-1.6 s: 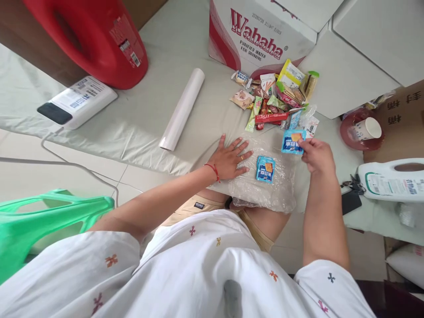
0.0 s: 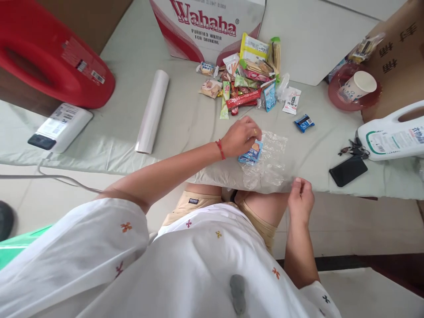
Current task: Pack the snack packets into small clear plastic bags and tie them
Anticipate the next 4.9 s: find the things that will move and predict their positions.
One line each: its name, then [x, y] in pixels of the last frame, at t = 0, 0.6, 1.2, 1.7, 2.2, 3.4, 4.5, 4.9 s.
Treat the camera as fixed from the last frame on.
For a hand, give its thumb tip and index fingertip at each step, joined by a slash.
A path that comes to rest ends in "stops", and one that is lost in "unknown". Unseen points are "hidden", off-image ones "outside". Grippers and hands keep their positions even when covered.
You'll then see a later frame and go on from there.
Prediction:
blue biscuit packet: [251, 153] [254, 152] [255, 156] [256, 153] [257, 152] [240, 152] [249, 155] [250, 157]
clear plastic wrap sheet: [266, 162] [265, 162] [265, 163] [266, 167] [265, 165] [245, 141] [250, 173] [246, 174]
left hand: [254, 138]/[261, 143] [257, 149]/[261, 148] [258, 150]/[262, 149] [261, 162]/[263, 150] [261, 162]/[262, 151] [250, 132]/[242, 127] [248, 150]/[250, 149] [243, 152]/[251, 155]
right hand: [296, 178]/[292, 182] [256, 190]/[255, 184] [242, 193]/[241, 193] [284, 163]/[289, 167] [286, 152]/[292, 156] [239, 161]/[241, 156] [270, 174]/[264, 167] [247, 182]/[239, 181]

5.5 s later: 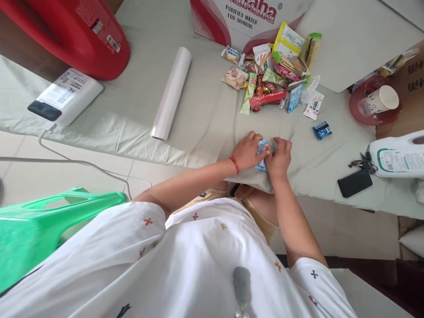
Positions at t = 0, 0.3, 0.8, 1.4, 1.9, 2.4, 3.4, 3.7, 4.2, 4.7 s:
blue biscuit packet: [263, 155] [264, 154] [271, 163] [264, 165] [273, 151] [277, 155] [395, 89] hidden hidden hidden
clear plastic wrap sheet: [264, 156] [265, 157] [271, 164] [265, 165] [267, 156] [270, 160] [380, 99] [366, 97] stops
clear plastic wrap sheet: [310, 89] [310, 89] [310, 89] [310, 89] [310, 89] [310, 89] [310, 89] [310, 89] [310, 89] [340, 77]
left hand: [266, 149]/[264, 142] [268, 145]/[261, 141] [278, 145]/[261, 158] [271, 146]/[263, 155] [276, 153]/[263, 159] [263, 159]/[263, 161] [227, 155]/[234, 155] stops
right hand: [269, 146]/[271, 142] [271, 143]/[270, 147] [282, 150]/[279, 162] [277, 167]/[271, 157] [274, 163]/[269, 165] [276, 163]/[275, 171] [422, 93]/[398, 114] [332, 138]/[333, 141] [323, 107]/[325, 106] [343, 78]/[347, 89]

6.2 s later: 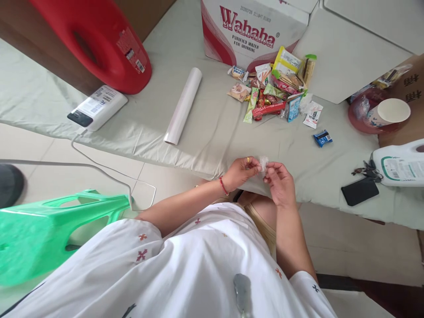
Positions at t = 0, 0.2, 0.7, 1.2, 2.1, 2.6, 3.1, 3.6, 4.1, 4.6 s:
clear plastic wrap sheet: [263, 164] [266, 166] [262, 173] [261, 168] [263, 176] [267, 180] [267, 177] [267, 170] [285, 164] [284, 193]
left hand: [266, 170]/[260, 171] [261, 165]/[254, 166] [244, 155]/[238, 156] [250, 148]/[241, 153] [250, 158]/[241, 161] [247, 156]/[236, 158] [276, 201]/[268, 185] [297, 190]/[281, 185] [283, 168]/[276, 176] [249, 175]/[240, 179]
right hand: [267, 168]/[267, 168] [273, 169]/[275, 171] [283, 176]/[286, 179] [272, 164]/[270, 165] [273, 157]/[270, 164] [302, 163]/[296, 169] [298, 154]/[293, 164] [303, 152]/[295, 165] [279, 179]/[277, 181] [323, 212]/[324, 222]

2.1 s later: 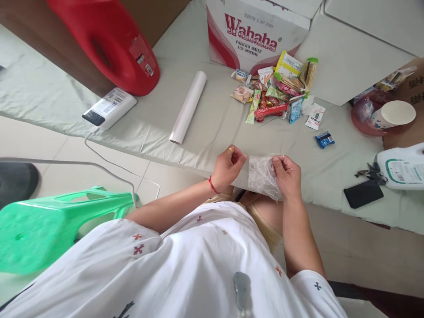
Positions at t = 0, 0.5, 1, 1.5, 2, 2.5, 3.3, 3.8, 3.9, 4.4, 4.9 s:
clear plastic wrap sheet: [263, 175] [267, 179] [267, 175] [267, 168] [284, 162] [281, 187] [267, 166] [274, 156] [276, 155] [278, 151] [275, 149]
left hand: [251, 157]/[242, 160] [248, 155]/[237, 157] [276, 199]/[268, 184] [296, 189]/[281, 184] [283, 167]/[276, 175] [249, 172]/[241, 177] [239, 148]/[240, 139] [251, 159]/[255, 159] [250, 158]/[253, 159] [258, 152]/[257, 156] [258, 154]/[258, 157]
right hand: [273, 156]/[270, 164] [302, 162]/[297, 169] [298, 153]/[294, 164] [303, 152]/[295, 165] [279, 177]/[277, 180] [321, 210]/[323, 220] [280, 146]/[286, 147] [282, 146]/[288, 147] [284, 145]/[290, 146] [324, 157]/[308, 152] [286, 155]/[282, 151]

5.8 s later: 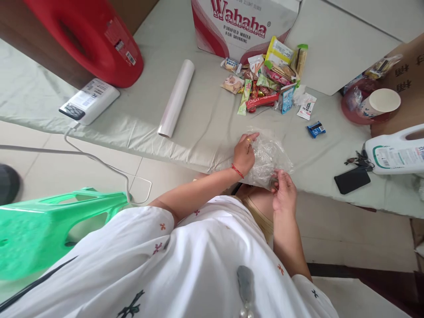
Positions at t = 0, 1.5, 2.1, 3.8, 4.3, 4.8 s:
clear plastic wrap sheet: [266, 160] [271, 153] [266, 158] [264, 154] stops
blue biscuit packet: [287, 99] [287, 99] [287, 99] [304, 111] [289, 94] hidden
left hand: [250, 144]/[260, 135] [253, 146]/[259, 141] [251, 164]/[252, 141] [256, 153]/[257, 137] stops
right hand: [282, 170]/[276, 172] [289, 171]/[293, 170] [309, 178]/[311, 177] [303, 114]/[302, 113] [288, 103]/[288, 101] [267, 105]/[263, 100]

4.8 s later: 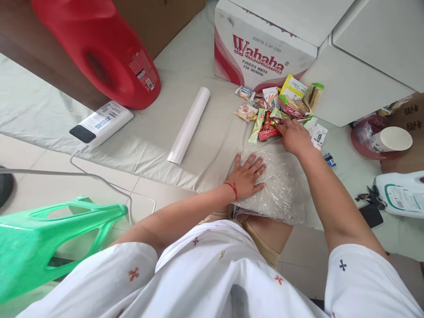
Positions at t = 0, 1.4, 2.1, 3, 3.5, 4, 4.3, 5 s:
clear plastic wrap sheet: [275, 185] [264, 187] [265, 188] [270, 188] [267, 189] [268, 189] [270, 188] [283, 180]
bunch of red snack bars: [270, 132] [270, 177] [268, 178] [270, 179] [266, 176] [265, 182] [266, 185] [272, 187]
small red snack bar: hidden [269, 131] [269, 131] [289, 160] [278, 168] [276, 179] [277, 187] [280, 186]
left hand: [266, 185]/[267, 167] [258, 174]/[263, 162] [258, 175]/[263, 164] [258, 175]/[264, 165] [258, 174]/[264, 163] [259, 169]/[261, 159] [251, 154]/[250, 140] [283, 148]/[288, 147]
right hand: [280, 136]/[276, 131] [270, 175]/[273, 178] [277, 178]/[276, 175] [286, 157]/[291, 166] [263, 171]/[274, 162] [256, 187]/[271, 172] [236, 206]/[239, 191] [288, 211]/[286, 209]

